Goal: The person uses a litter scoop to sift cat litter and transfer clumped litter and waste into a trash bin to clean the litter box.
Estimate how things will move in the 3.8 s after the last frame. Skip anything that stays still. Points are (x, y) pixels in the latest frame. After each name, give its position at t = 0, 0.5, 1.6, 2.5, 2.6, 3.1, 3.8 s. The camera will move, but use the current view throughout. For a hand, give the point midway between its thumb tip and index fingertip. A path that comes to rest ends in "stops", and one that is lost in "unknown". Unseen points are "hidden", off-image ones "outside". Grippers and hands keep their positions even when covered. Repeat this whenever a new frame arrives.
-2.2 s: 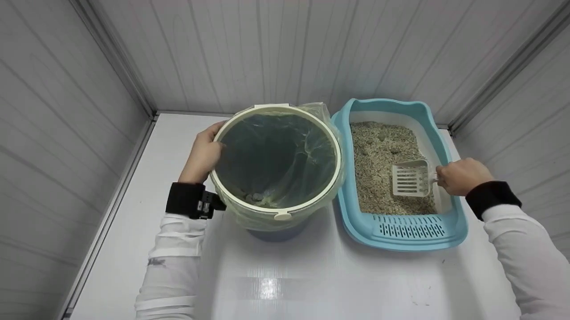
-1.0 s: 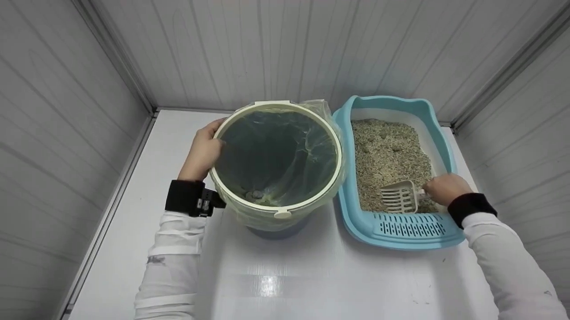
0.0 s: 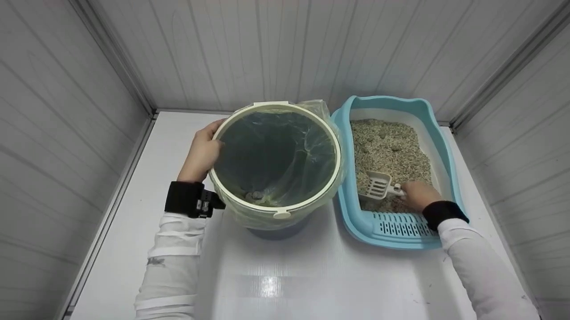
white slotted litter scoop: (380, 187) (397, 159) (416, 142) (402, 168) (401, 167) (402, 167) (404, 133)
right hand: (400, 195) (418, 181) (425, 170) (431, 180) (430, 180) (431, 180) (437, 155)

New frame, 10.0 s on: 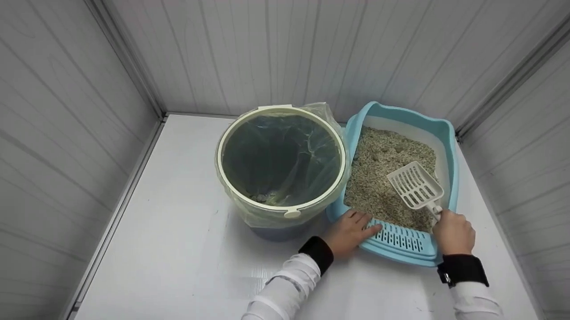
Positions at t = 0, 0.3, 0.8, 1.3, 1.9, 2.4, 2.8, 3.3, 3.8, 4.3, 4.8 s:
white slotted litter scoop: (418, 188) (416, 190) (416, 190) (419, 170) (423, 151) (425, 151) (424, 151) (421, 155) (420, 153) (423, 132) (424, 134)
left hand: (371, 228) (368, 232) (368, 231) (397, 244) (418, 248) (416, 247) (414, 248) (412, 248) (421, 249) (455, 237) (449, 236)
right hand: (440, 219) (439, 220) (440, 220) (447, 190) (450, 172) (450, 171) (450, 173) (447, 173) (447, 169) (446, 149) (448, 151)

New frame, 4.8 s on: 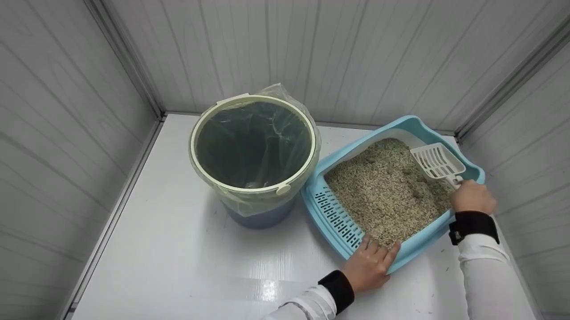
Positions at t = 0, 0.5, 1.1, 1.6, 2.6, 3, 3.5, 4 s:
white slotted litter scoop: (440, 164) (434, 167) (430, 171) (427, 169) (432, 137) (431, 139) (433, 138) (440, 138)
blue litter box with litter: (393, 193) (397, 194) (402, 193) (404, 191) (401, 191) (403, 190) (405, 190) (433, 200)
left hand: (393, 258) (394, 258) (390, 258) (387, 259) (394, 253) (393, 255) (392, 255) (398, 277)
right hand: (457, 194) (455, 196) (454, 193) (453, 194) (456, 154) stops

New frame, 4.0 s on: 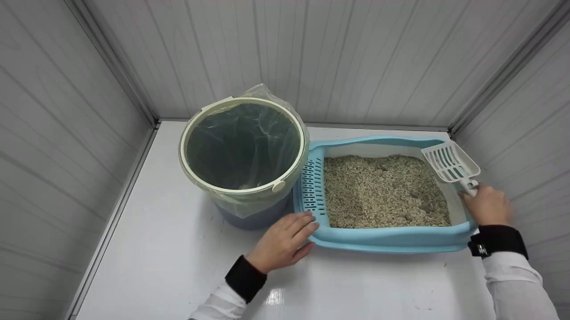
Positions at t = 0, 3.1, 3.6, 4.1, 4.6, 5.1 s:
white slotted litter scoop: (453, 164) hidden hidden hidden (412, 170) (412, 158)
left hand: (312, 230) (183, 145) stops

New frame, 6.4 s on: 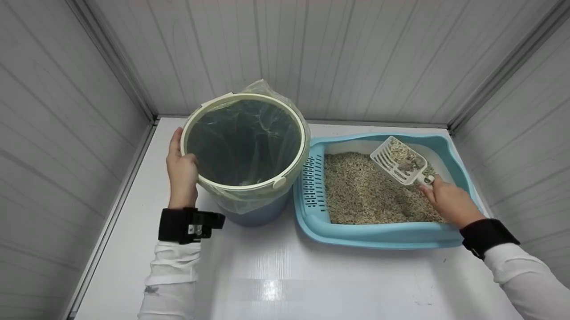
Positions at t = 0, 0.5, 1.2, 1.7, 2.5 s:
white slotted litter scoop: (403, 164) (401, 169) (398, 173) (398, 160) (320, 111)
right hand: (423, 189) (425, 190) (422, 194) (430, 176) (365, 117)

